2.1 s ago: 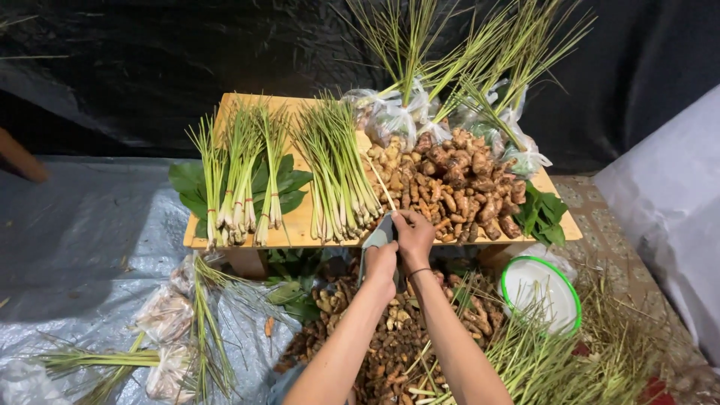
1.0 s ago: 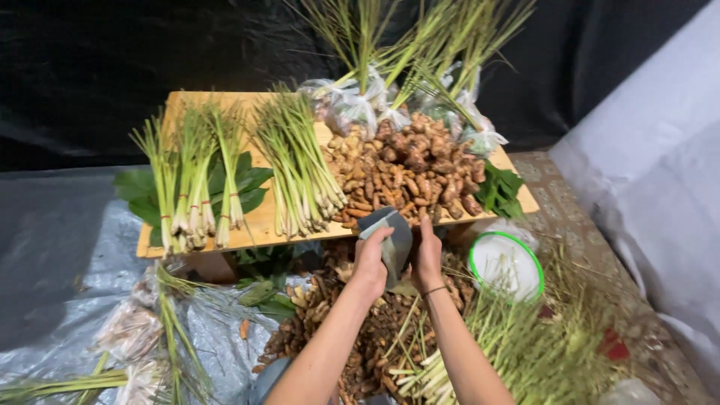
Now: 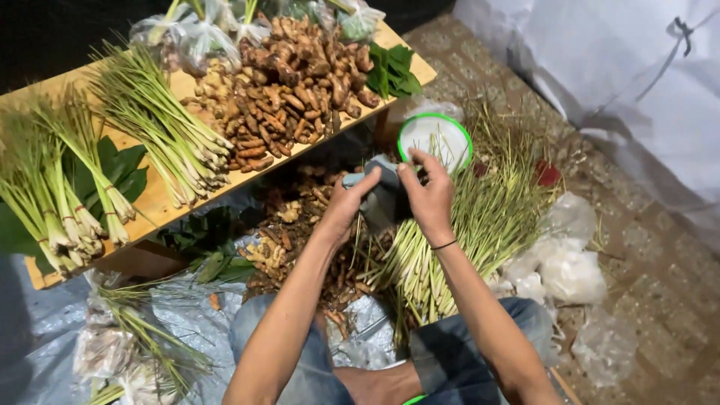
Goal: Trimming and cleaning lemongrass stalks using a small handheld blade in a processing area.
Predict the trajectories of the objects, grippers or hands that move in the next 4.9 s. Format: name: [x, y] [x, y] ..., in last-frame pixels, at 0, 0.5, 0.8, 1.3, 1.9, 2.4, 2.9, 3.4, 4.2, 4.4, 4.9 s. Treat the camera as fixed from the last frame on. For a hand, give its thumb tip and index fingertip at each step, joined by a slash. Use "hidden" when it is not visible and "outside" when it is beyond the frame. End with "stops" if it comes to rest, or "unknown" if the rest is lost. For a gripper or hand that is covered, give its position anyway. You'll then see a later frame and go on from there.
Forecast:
grey-blue cloth: [382, 191] [388, 171] [363, 171] [327, 174] [308, 178] [313, 176] [315, 177] [315, 174] [327, 176] stops
left hand: [388, 167]/[373, 174] [374, 156]/[394, 157] [346, 156]/[355, 155] [309, 159]/[313, 155] [290, 169]/[295, 163] [298, 168]/[305, 164] [301, 168]/[307, 166] [305, 162]/[308, 160] [319, 157]/[322, 158] [323, 158]/[327, 158] [320, 163]/[324, 163]
right hand: [401, 166]/[409, 150] [386, 206]/[389, 174] [396, 240]/[394, 235] [378, 265]/[371, 265] [360, 259]/[360, 256] [348, 257]/[349, 252] [342, 248]/[354, 239] [353, 236]/[352, 237] [408, 236]/[409, 228] [418, 240]/[417, 232] [392, 254]/[388, 250]

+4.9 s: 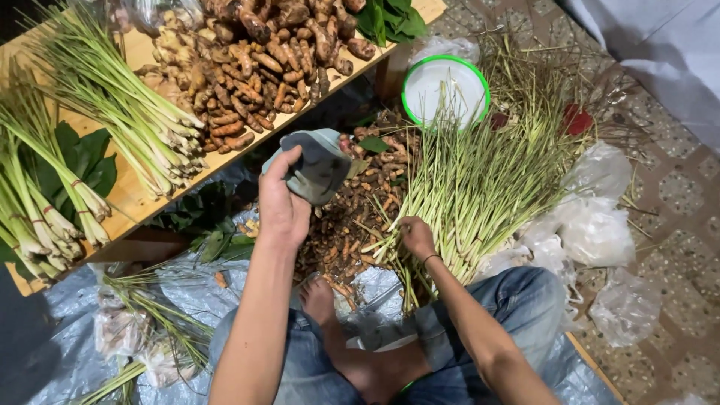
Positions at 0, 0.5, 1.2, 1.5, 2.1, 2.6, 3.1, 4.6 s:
grey-blue cloth: [315, 165] [308, 160] [312, 165] [320, 164] [338, 175] [373, 197] [376, 195] [364, 185]
long pale lemongrass stalk: hidden hidden hidden [445, 167] [522, 190] [364, 34] [316, 50] [362, 60]
left hand: [299, 146]/[306, 144] [292, 143]/[299, 142] [296, 144]/[302, 146] [305, 143]/[310, 144] [322, 156]/[337, 152] [375, 173]/[380, 169] [391, 196]/[391, 190] [367, 165]/[385, 184]
right hand: [403, 228]/[398, 224] [395, 241]/[387, 226] [403, 218]/[398, 214] [449, 190]/[445, 184] [599, 222]/[605, 217] [426, 217]/[432, 205] [390, 208]/[389, 203] [388, 209]/[385, 211]

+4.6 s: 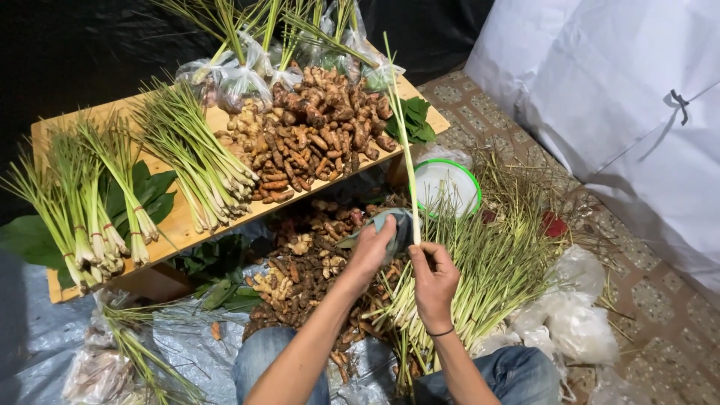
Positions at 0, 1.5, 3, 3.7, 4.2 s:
grey-blue cloth: [391, 231] [413, 233] [395, 246] [391, 236] [389, 237]
long pale lemongrass stalk: [405, 146] [389, 144] [389, 152] [359, 162] [350, 159]
left hand: [397, 215]/[406, 233] [407, 235]/[415, 238] [399, 230]/[399, 243] [396, 226]/[391, 238] [391, 230]/[390, 235]
right hand: [414, 244]/[412, 246] [406, 248]/[402, 244] [400, 245]/[391, 255] [406, 248]/[392, 264] [399, 252]/[389, 264]

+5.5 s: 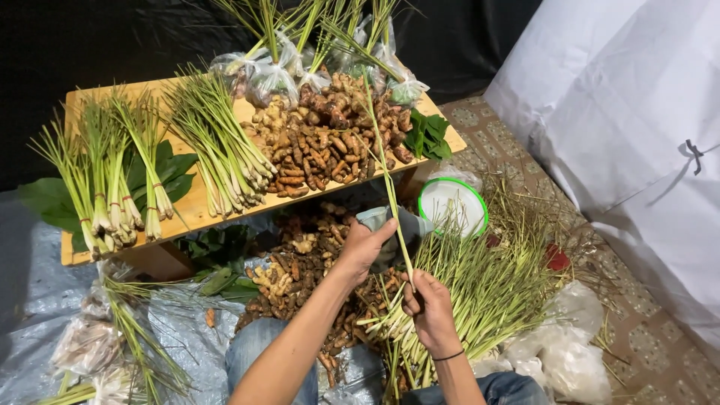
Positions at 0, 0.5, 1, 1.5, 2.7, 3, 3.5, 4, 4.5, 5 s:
grey-blue cloth: [396, 231] [392, 230] [413, 245] [404, 238] [386, 234] [388, 235] [386, 234] [381, 239] [392, 247] [383, 234]
long pale lemongrass stalk: [387, 180] [383, 183] [396, 168] [373, 176] [363, 197] [368, 200] [371, 205] [376, 205] [376, 205] [369, 204]
left hand: [395, 224]/[394, 229] [392, 223]/[393, 221] [414, 245]/[411, 255] [398, 228]/[401, 232] [383, 217]/[386, 226] [383, 220]/[388, 227] [379, 217]/[383, 231] [390, 223]/[389, 226] [389, 231]/[393, 236] [375, 221]/[381, 230]
right hand: [418, 274]/[403, 275] [416, 277]/[402, 280] [420, 259]/[404, 265] [409, 266]/[400, 267] [413, 280]/[412, 277] [414, 278]/[408, 273] [406, 284]/[402, 283] [416, 284]/[400, 288] [413, 280]/[395, 278] [401, 295]/[399, 288]

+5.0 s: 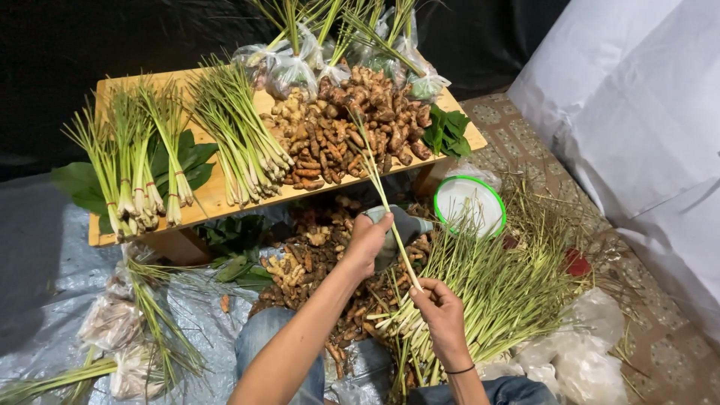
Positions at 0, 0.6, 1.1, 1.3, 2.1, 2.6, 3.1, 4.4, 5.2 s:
grey-blue cloth: [397, 231] [387, 225] [375, 215] [371, 212] [359, 212] [405, 252] [415, 262] [301, 200] [294, 196]
long pale lemongrass stalk: [384, 200] [378, 199] [376, 208] [377, 212] [371, 221] [393, 215] [397, 218] [337, 205] [344, 198]
left hand: [390, 217]/[395, 227] [387, 209]/[391, 209] [374, 201]/[377, 202] [367, 198]/[371, 206] [359, 194]/[360, 200] [401, 233]/[408, 235] [412, 245]/[416, 246] [294, 178]/[295, 186] [285, 175]/[285, 183]
right hand: [413, 292]/[411, 285] [422, 291]/[412, 287] [427, 295]/[419, 296] [431, 299]/[418, 303] [425, 308]/[418, 305] [430, 295]/[415, 294] [435, 287]/[417, 285] [417, 254]/[414, 245] [422, 228]/[422, 218]

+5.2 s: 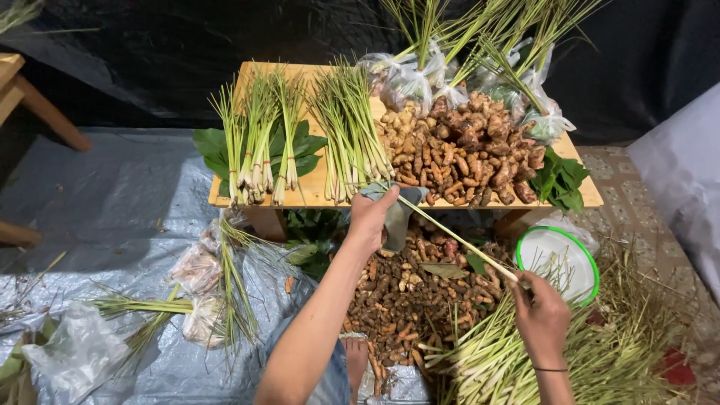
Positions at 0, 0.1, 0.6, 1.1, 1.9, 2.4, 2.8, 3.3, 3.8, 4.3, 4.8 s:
grey-blue cloth: [395, 211] [394, 209] [387, 197] [401, 213] [397, 230] [460, 292] [495, 365] [506, 374] [511, 367] outside outside
long pale lemongrass stalk: [441, 227] [445, 225] [453, 164] [416, 119] [376, 137] hidden hidden hidden hidden hidden hidden
left hand: [393, 190]/[389, 197] [392, 188]/[386, 193] [382, 170]/[375, 181] [404, 172]/[395, 190] [396, 193]/[389, 212] [485, 286]/[479, 266] [471, 359]/[464, 352] [492, 342]/[507, 359] outside/[510, 402] outside [504, 401]/[536, 404]
right hand: [514, 283]/[518, 272] [519, 273]/[522, 265] [494, 227]/[502, 222] [427, 179]/[434, 174] [404, 177]/[396, 176] [486, 236]/[453, 243] [524, 347]/[523, 358] [512, 394]/[509, 397] outside/[580, 401] outside/[572, 401] outside

